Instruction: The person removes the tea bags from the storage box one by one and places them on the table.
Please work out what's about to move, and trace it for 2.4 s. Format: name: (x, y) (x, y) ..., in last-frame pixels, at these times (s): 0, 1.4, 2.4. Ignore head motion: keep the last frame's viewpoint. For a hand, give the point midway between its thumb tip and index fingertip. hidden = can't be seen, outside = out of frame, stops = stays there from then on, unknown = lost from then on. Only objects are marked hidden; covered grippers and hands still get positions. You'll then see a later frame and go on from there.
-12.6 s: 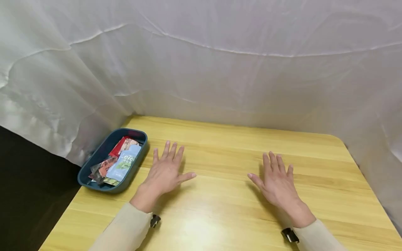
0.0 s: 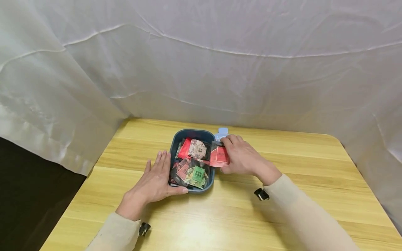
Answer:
red and black tea bag: (219, 155) (243, 142) (240, 142)
right hand: (223, 154) (246, 142) (242, 140)

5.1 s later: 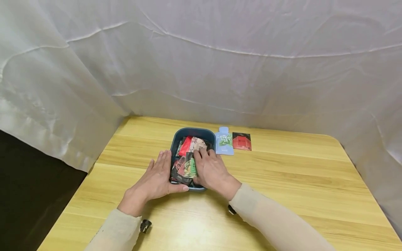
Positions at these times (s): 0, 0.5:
right hand: (195, 164) (199, 157)

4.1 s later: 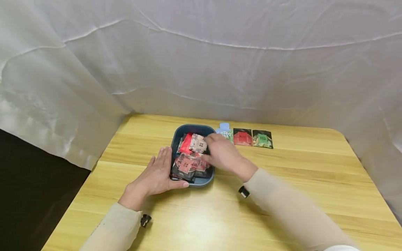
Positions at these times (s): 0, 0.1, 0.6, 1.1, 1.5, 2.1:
right hand: (204, 148) (197, 153) (186, 165) (192, 162) (195, 162) unknown

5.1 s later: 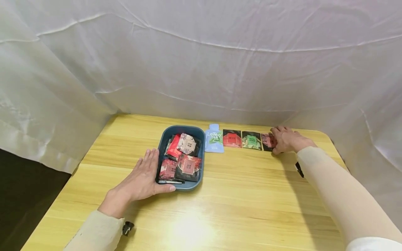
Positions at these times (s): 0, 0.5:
right hand: (273, 140) (262, 135)

